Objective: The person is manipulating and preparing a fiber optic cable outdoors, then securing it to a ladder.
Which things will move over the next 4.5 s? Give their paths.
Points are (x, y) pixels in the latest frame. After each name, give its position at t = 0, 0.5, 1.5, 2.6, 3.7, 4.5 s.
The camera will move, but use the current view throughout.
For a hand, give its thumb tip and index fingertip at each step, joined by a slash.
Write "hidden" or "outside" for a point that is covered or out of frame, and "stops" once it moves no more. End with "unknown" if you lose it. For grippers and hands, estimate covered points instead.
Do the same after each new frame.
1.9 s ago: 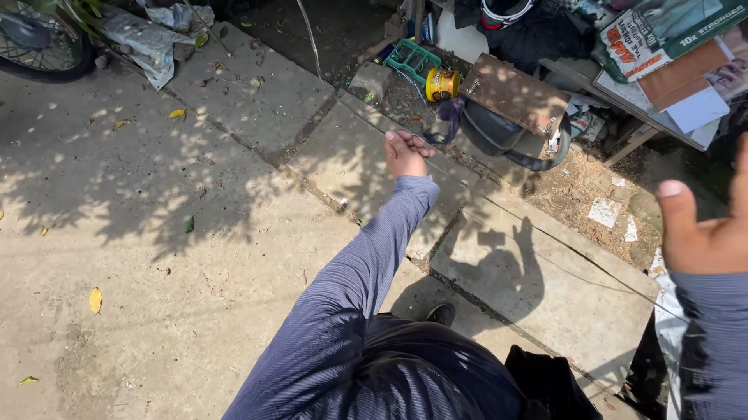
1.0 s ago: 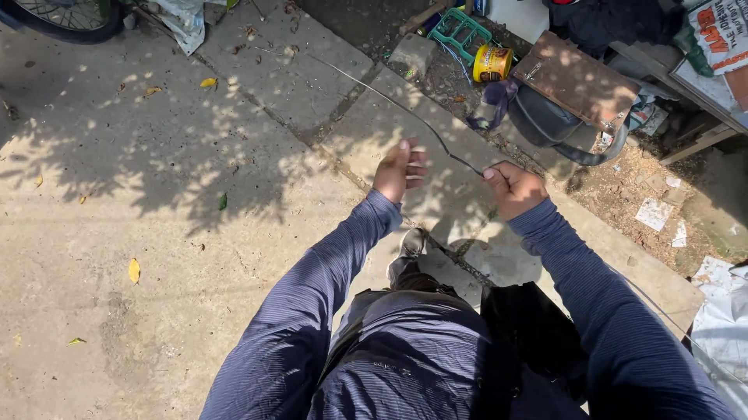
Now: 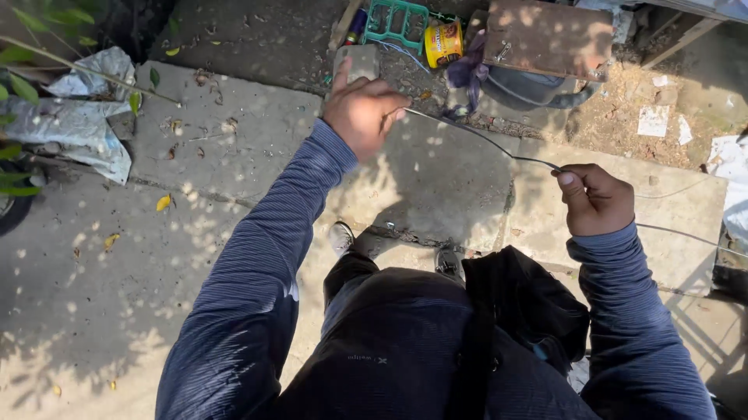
thin black fiber optic cable: (505, 153) (498, 194) (530, 350) (577, 255) (498, 294) (515, 242)
left hand: (399, 117)/(404, 114) (371, 144)/(378, 140) (507, 322)/(521, 329) (547, 281)/(541, 296) (536, 250)/(539, 263) (436, 330)/(421, 324)
right hand: (559, 182)/(558, 183) (445, 222)/(452, 214) (438, 351)/(446, 342) (460, 321)/(470, 314) (352, 375)/(353, 370) (411, 339)/(441, 352)

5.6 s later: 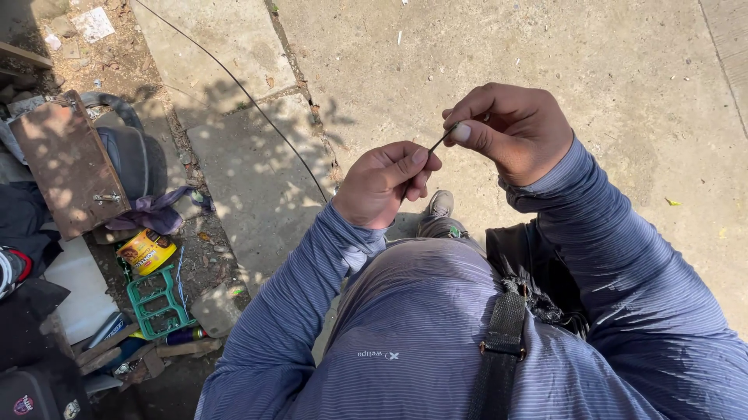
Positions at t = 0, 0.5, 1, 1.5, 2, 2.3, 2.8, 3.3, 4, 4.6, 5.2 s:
thin black fiber optic cable: (286, 140) (247, 166) (275, 150) (266, 165) (255, 170) (283, 152) (288, 141) (320, 135) (383, 145) (420, 179) (411, 142)
left hand: (419, 151)/(432, 165) (425, 148)/(423, 151) (422, 152)/(423, 143) (417, 156)/(427, 165) (426, 168)/(434, 180) (429, 175)/(437, 183) (436, 185)/(442, 188) (432, 177)/(436, 172) (333, 136)/(316, 136) (331, 130)/(339, 128) (430, 157)/(439, 152)
right hand: (459, 134)/(453, 124) (467, 129)/(461, 121) (462, 133)/(457, 124) (455, 140)/(451, 128) (466, 148)/(459, 146) (469, 155)/(458, 156) (473, 167)/(461, 171) (491, 143)/(463, 165) (494, 199)/(490, 206) (626, 235)/(618, 235) (409, 129)/(407, 108)

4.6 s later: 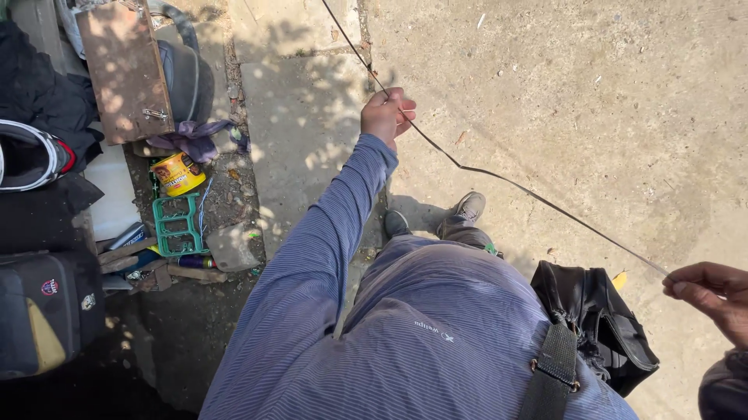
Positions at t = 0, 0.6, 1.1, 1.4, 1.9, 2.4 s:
thin black fiber optic cable: (473, 169) (485, 130) (453, 127) (453, 121) (466, 121) (460, 122)
left hand: (396, 93)/(403, 94) (498, 150)/(509, 147) (363, 24)/(401, 17) outside (407, 22)/outside (387, 30)/(393, 15)
right hand: (672, 285)/(663, 283) (493, 115)/(494, 91) (510, 180)/(503, 171) (562, 228)/(554, 215) (580, 242)/(573, 228) (578, 243)/(576, 233)

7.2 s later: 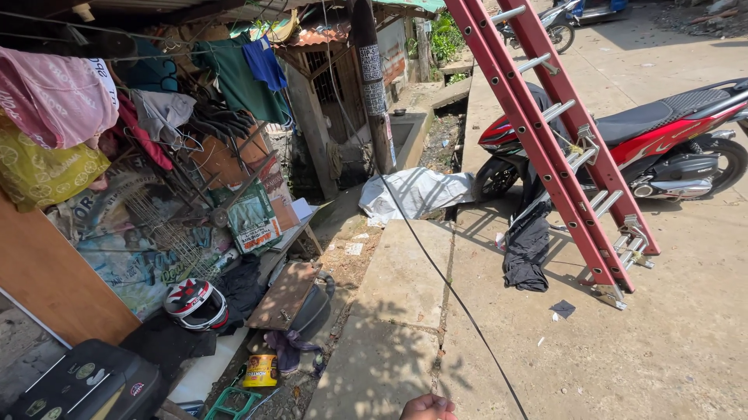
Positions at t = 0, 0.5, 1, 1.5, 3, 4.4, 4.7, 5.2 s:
thin black fiber optic cable: hidden hidden (468, 295) (450, 283) (451, 347) (450, 358) (419, 327) (444, 331)

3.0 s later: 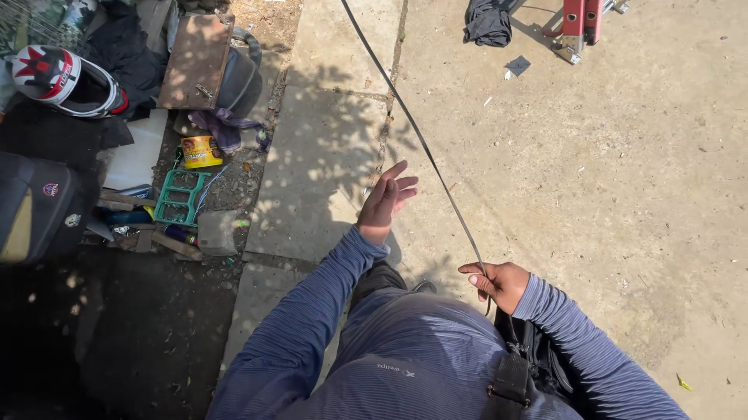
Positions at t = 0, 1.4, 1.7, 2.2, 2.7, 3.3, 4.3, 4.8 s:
thin black fiber optic cable: (431, 160) (429, 169) (392, 138) (422, 139) (438, 153) (407, 131) (407, 120) (395, 121)
left hand: (391, 179)/(405, 167) (395, 109)/(449, 124) (369, 203)/(364, 204) (310, 305)/(301, 306) (346, 366)/(366, 324) (353, 374)/(377, 321) (359, 365)/(373, 316) (358, 363)/(372, 324)
right hand: (469, 280)/(459, 270) (503, 268)/(497, 259) stops

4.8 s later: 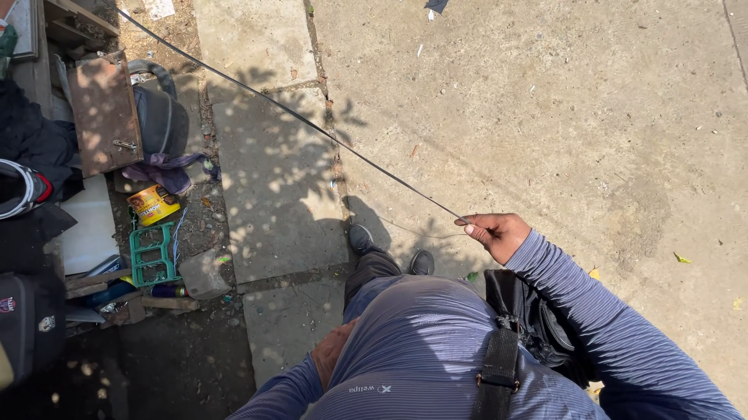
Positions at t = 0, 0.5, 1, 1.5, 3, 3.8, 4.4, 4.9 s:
thin black fiber optic cable: (306, 120) (344, 118) (310, 119) (327, 118) (497, 116) (527, 219) (428, 124) (341, 149)
left hand: (365, 366)/(364, 324) (366, 372)/(364, 321) (365, 373)/(366, 319) (365, 375)/(361, 318) (379, 394)/(375, 330) (377, 405)/(373, 332) (361, 397)/(376, 322) (333, 162)/(365, 163)
right hand: (466, 232)/(458, 224) (466, 230)/(457, 223) (468, 232)/(461, 224) (469, 231)/(461, 224) (515, 194)/(507, 192) (563, 159)/(552, 169) (484, 202)/(482, 208) (461, 235)/(458, 232)

